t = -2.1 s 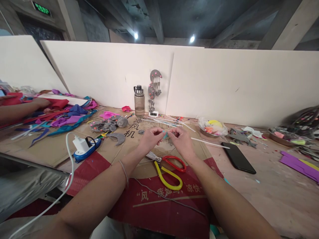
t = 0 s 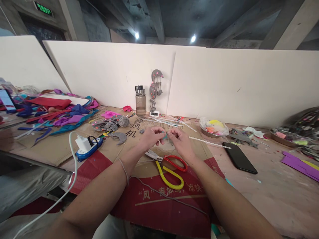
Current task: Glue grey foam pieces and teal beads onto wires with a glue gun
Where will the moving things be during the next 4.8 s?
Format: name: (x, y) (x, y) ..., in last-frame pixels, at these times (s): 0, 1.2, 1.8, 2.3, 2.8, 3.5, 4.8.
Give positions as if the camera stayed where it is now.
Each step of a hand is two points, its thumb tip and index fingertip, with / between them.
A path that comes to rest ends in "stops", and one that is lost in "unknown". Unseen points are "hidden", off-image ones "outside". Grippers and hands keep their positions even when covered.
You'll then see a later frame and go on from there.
small teal piece: (166, 137) (165, 136) (150, 122) (153, 122) stops
blue hot glue gun: hidden hidden (184, 138) (181, 137) (181, 121) (172, 124) (171, 125)
left hand: (167, 134)/(165, 136) (164, 133)/(164, 135) (150, 119)/(148, 121) (153, 119)/(151, 121) stops
right hand: (169, 133)/(169, 137) (169, 134)/(169, 137) (163, 139)/(163, 144) (183, 143)/(183, 144) (178, 131)/(177, 129) (170, 133)/(171, 127) (169, 133)/(171, 128)

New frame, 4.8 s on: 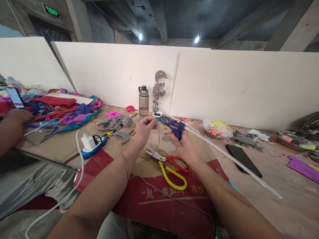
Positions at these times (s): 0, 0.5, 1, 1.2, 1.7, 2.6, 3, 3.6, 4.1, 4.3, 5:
small teal piece: (158, 121) (158, 121) (158, 120) (160, 122) (166, 127) (170, 132) (170, 133) (169, 133) (169, 133) stops
blue hot glue gun: (175, 125) (176, 125) (181, 128) (183, 129) hidden hidden hidden hidden hidden hidden hidden
left hand: (157, 120)/(156, 121) (157, 120)/(156, 121) (157, 120)/(155, 119) (157, 121)/(157, 121) (163, 127)/(163, 127) (171, 131)/(170, 133) (171, 130)/(169, 132) (169, 131)/(168, 132) (169, 131)/(168, 132) (169, 131)/(168, 133) (172, 133)/(170, 135)

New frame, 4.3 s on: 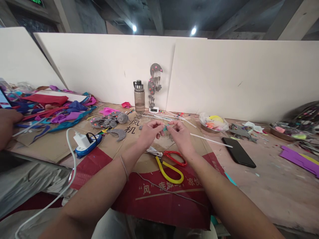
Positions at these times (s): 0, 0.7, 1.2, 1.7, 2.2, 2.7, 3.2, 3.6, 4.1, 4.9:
small teal piece: (165, 128) (166, 130) (139, 109) (130, 104) (155, 115) (160, 119) (163, 130) (167, 140) (131, 99) (156, 117)
long grey string: (144, 179) (144, 179) (144, 175) (144, 166) (144, 176) (134, 167) (181, 161) (192, 167) (172, 149) (159, 147)
left hand: (165, 126)/(164, 128) (168, 128)/(167, 130) (137, 108)/(136, 110) (129, 105)/(129, 107) (153, 114)/(151, 116) (158, 117)/(157, 118) (164, 135)/(164, 134) (166, 137)/(167, 139) (127, 98)/(128, 101) (154, 116)/(153, 117)
right hand: (167, 126)/(170, 126) (168, 128)/(168, 130) (164, 129)/(162, 132) (177, 127)/(176, 127) (166, 134)/(167, 136) (132, 177)/(130, 168) (161, 125)/(158, 129) (177, 121)/(176, 124) (166, 139)/(166, 145) (154, 137)/(152, 144)

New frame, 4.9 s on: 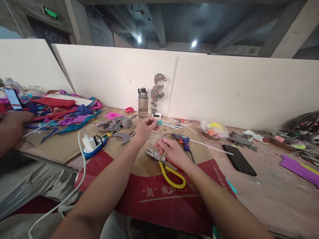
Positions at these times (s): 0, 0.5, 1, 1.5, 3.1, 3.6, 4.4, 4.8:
small teal piece: (159, 123) (137, 111) (138, 112) (151, 117) (157, 121) stops
blue hot glue gun: (183, 140) (183, 140) (183, 140) (178, 136) (176, 128) (173, 128) stops
long grey string: (162, 151) (139, 164) (148, 174) stops
left hand: (158, 121)/(157, 123) (135, 113)/(135, 114) (137, 113)/(137, 114) (149, 117)/(148, 118) (156, 121)/(155, 122) stops
right hand: (158, 141)/(155, 148) (140, 172)/(139, 181) (147, 172)/(142, 174) (177, 136)/(176, 138) (172, 134)/(172, 129) (171, 135)/(171, 129) stops

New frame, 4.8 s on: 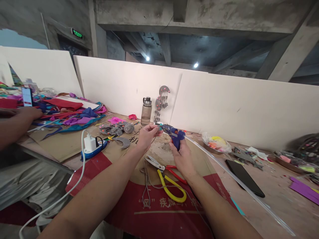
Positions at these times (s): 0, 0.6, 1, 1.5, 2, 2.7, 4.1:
small teal piece: (160, 127) (161, 127) (160, 127) (160, 127) (161, 127) (169, 134) (174, 139)
left hand: (161, 127)/(158, 129) (160, 127)/(158, 129) (160, 127)/(158, 129) (160, 127)/(158, 129) (161, 127)/(159, 129) (165, 133)/(165, 134) (173, 137)/(172, 139)

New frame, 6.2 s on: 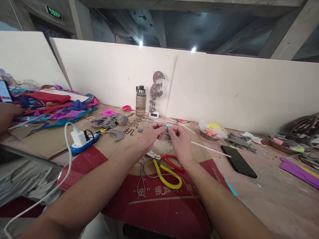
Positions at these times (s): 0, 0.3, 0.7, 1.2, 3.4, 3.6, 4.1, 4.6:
left hand: (168, 127)/(166, 130) (166, 127)/(164, 130) (165, 129)/(164, 130) (165, 130)/(165, 131) (158, 120)/(160, 128) (162, 127)/(165, 129) (167, 129)/(166, 131) (165, 134)/(167, 134)

